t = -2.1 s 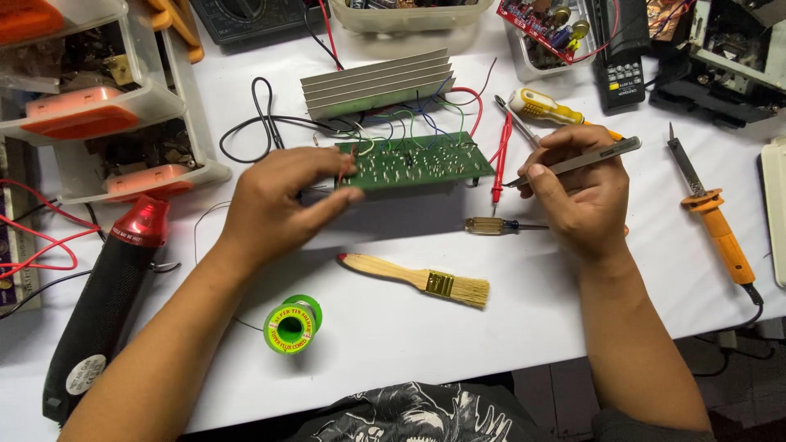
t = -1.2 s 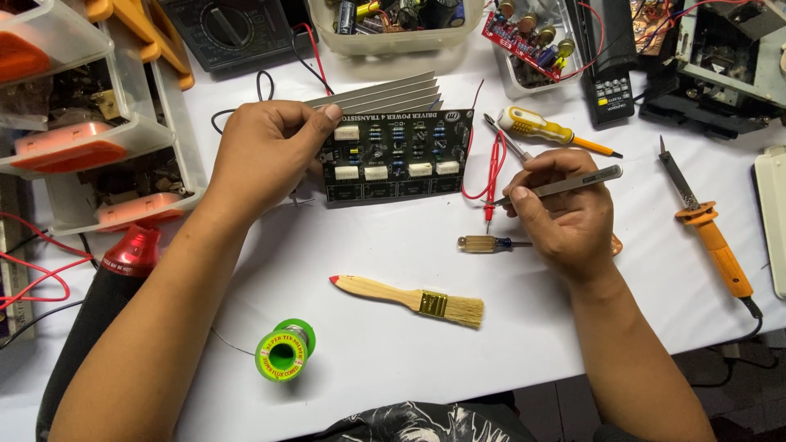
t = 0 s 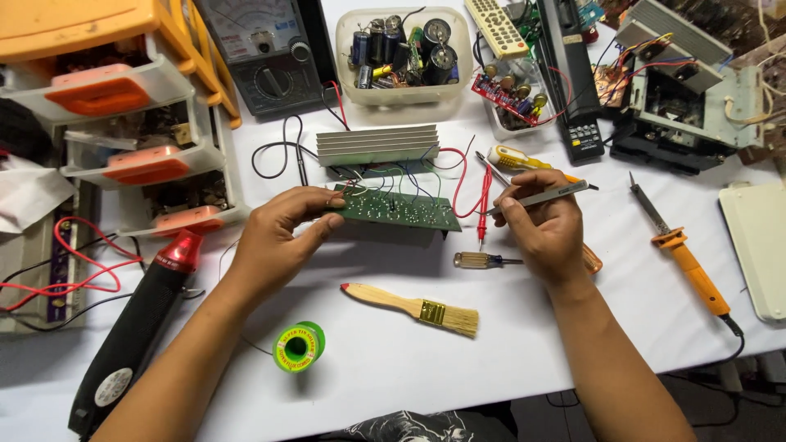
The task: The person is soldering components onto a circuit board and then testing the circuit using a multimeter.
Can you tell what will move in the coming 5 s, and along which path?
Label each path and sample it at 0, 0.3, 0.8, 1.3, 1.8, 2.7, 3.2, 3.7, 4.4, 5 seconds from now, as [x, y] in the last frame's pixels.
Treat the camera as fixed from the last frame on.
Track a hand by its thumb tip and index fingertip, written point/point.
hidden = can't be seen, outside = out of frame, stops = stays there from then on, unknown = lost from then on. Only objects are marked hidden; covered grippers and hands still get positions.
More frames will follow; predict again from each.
metal tweezers: [540, 198] [541, 195] [574, 184] [538, 71] [581, 172] [549, 196] stops
orange soldering iron: [675, 248] [675, 248] [675, 248] [675, 248] [675, 248] [676, 245] hidden hidden [568, 186] [555, 194]
thin solder wire: [222, 258] [222, 258] [222, 258] [222, 258] [222, 258] [222, 258] [222, 258] [257, 345] [258, 324] [272, 269]
left hand: [337, 217]/[342, 202] [344, 237]/[345, 218] [345, 245]/[346, 227] [330, 223]/[335, 224] [321, 204]/[320, 207] [299, 202]/[314, 203] [287, 228]/[289, 207] [278, 235]/[273, 236] [320, 225]/[332, 215] [384, 201]/[395, 187]
right hand: [507, 199]/[516, 184] [505, 198]/[514, 183] [547, 176]/[557, 164] [509, 69]/[501, 69] [560, 166]/[563, 160] [670, 270]/[699, 243] unknown

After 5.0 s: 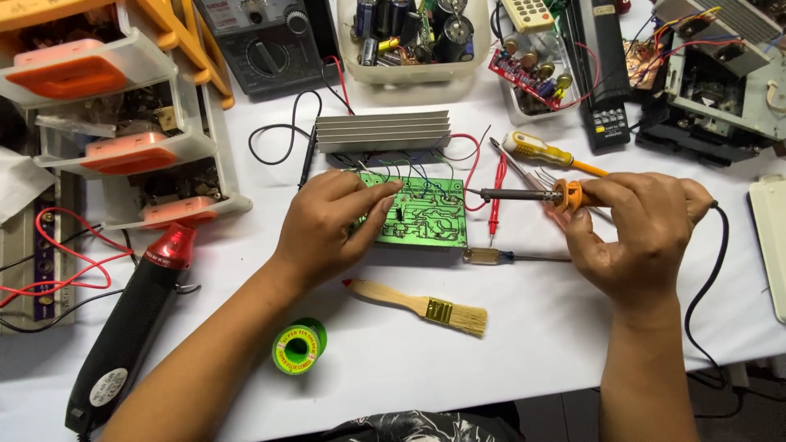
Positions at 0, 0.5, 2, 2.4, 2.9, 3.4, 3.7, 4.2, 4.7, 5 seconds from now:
orange soldering iron: [575, 195] [571, 193] [557, 217] [558, 222] [575, 206] [564, 216] [583, 184] [550, 198] [542, 195] [539, 194]
thin solder wire: [264, 277] [274, 229] [291, 230] [297, 228] stops
left hand: [387, 201]/[400, 185] [391, 212]/[390, 211] [410, 224]/[405, 233] [407, 220]/[409, 230] [408, 225]/[411, 227] [408, 229]/[407, 230] stops
right hand: [581, 208]/[589, 196] [561, 201]/[584, 196] [576, 218]/[557, 210] [568, 204]/[567, 219] [595, 196]/[583, 213] [566, 201]/[573, 221] [578, 162]/[597, 184] [566, 178]/[553, 198] [555, 172]/[549, 195] [557, 173]/[544, 193]

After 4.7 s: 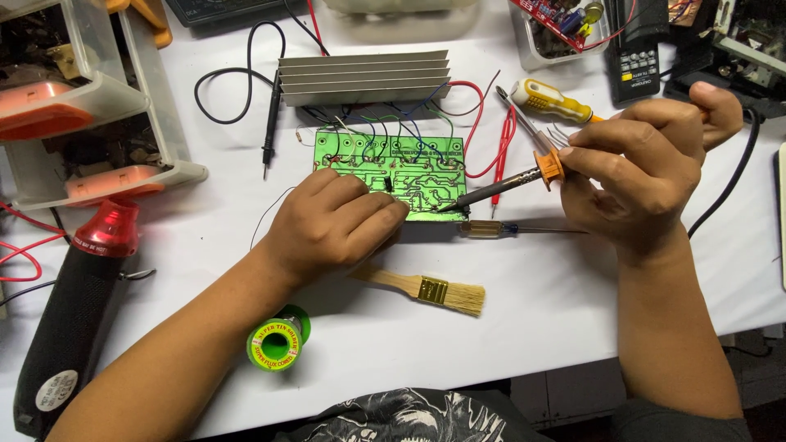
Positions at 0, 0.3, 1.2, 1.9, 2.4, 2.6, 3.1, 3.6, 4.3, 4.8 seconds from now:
left hand: [399, 202]/[394, 207] [399, 201]/[393, 209] [398, 202]/[394, 208] [390, 202]/[384, 210] [388, 200]/[380, 212] [388, 199]/[378, 213] [388, 197]/[379, 212] [390, 198]/[378, 215] [379, 197]/[381, 214] [381, 196]/[383, 208]
right hand: [576, 133]/[566, 163] [578, 135]/[559, 159] [571, 138]/[561, 159] [579, 137]/[571, 155] [600, 167]/[566, 170] [599, 169]/[566, 170] [600, 168]/[567, 170] [596, 167]/[566, 170] stops

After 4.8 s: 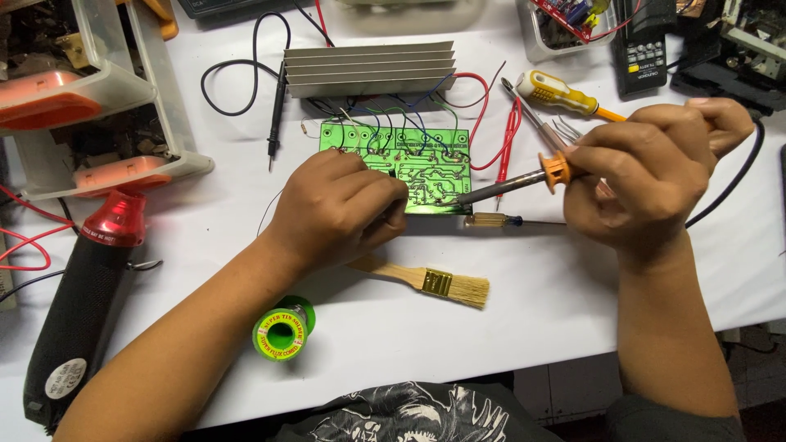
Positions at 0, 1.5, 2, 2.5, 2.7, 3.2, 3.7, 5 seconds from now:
orange soldering iron: [565, 169] [556, 159] [555, 161] [553, 163] [552, 163] [555, 160] [548, 170] [592, 161]
thin solder wire: [268, 207] [258, 200] [258, 201] [259, 202] [259, 202] [258, 202] [257, 305] hidden
left hand: [385, 186]/[387, 198] [384, 174]/[382, 188] [384, 174]/[384, 189] [385, 174]/[384, 189] [385, 174]/[383, 189] [376, 180]/[375, 188] [372, 182]/[371, 193] [418, 198]/[413, 193]
right hand: [600, 151]/[577, 160] [583, 143]/[565, 155] [587, 143]/[563, 156] [586, 145]/[562, 153] [584, 143]/[562, 154] [594, 153]/[566, 153] [576, 151]/[558, 164] [621, 149]/[601, 151]

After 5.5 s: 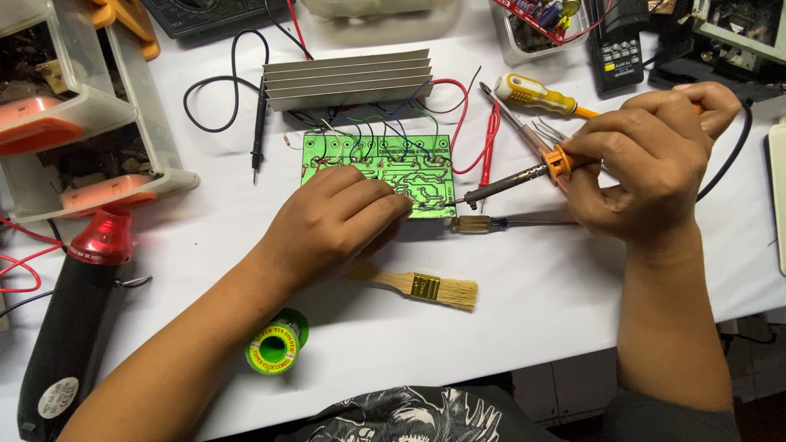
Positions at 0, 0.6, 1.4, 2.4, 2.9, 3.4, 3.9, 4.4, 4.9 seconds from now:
orange soldering iron: [567, 160] [561, 163] [559, 161] [579, 140] [622, 121] outside [717, 205] [709, 219] [707, 225]
thin solder wire: hidden hidden hidden hidden [250, 317] [236, 328] [223, 337] [227, 348] [220, 354]
left hand: [399, 202]/[401, 201] [398, 199]/[396, 201] [397, 198]/[394, 201] [378, 174]/[374, 173] [352, 158]/[354, 161] [345, 164]/[346, 166] [295, 200]/[287, 201] [283, 197]/[281, 203] [276, 196]/[277, 196]
right hand: [589, 143]/[574, 150] [589, 149]/[568, 150] [582, 143]/[565, 152] [615, 138]/[592, 138] [643, 115]/[630, 119] outside [710, 223]/[730, 198] [691, 246]/[742, 211] [748, 221]/[785, 200]

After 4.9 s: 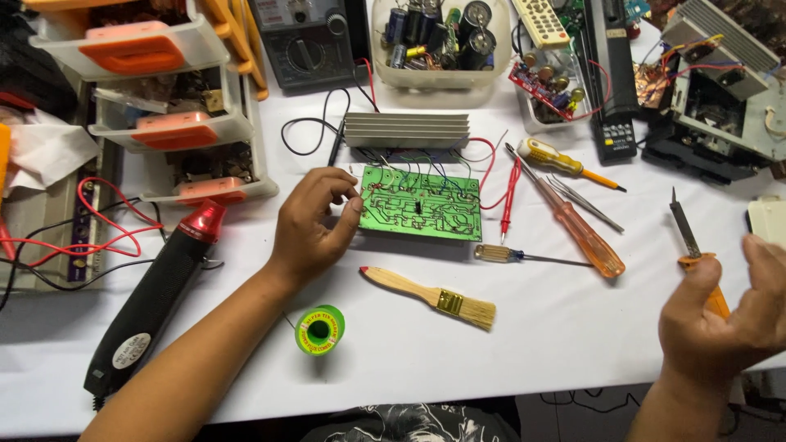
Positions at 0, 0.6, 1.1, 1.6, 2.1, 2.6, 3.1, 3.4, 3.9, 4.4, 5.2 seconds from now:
red multimeter probe: [508, 204] [508, 204] [508, 204] [508, 204] [508, 204] [508, 204] [508, 204] [508, 204] [508, 204] [508, 204] [514, 177]
left hand: [355, 200]/[353, 202] [370, 206]/[368, 209] [368, 206]/[367, 207] [367, 205]/[368, 207] [360, 201]/[361, 204] [360, 197]/[359, 204] [358, 199]/[357, 204] [358, 200]/[358, 205] [353, 201]/[353, 209] [361, 199]/[361, 206] [299, 176]/[317, 170]
right hand: [726, 258]/[752, 241] [490, 194]/[484, 188] [453, 237]/[460, 191] [452, 241]/[455, 200] [448, 242]/[451, 204] [449, 245]/[450, 207] [456, 236]/[458, 199] [466, 227]/[469, 192] [634, 184]/[602, 191] [548, 220]/[538, 204] [522, 204]/[532, 159]

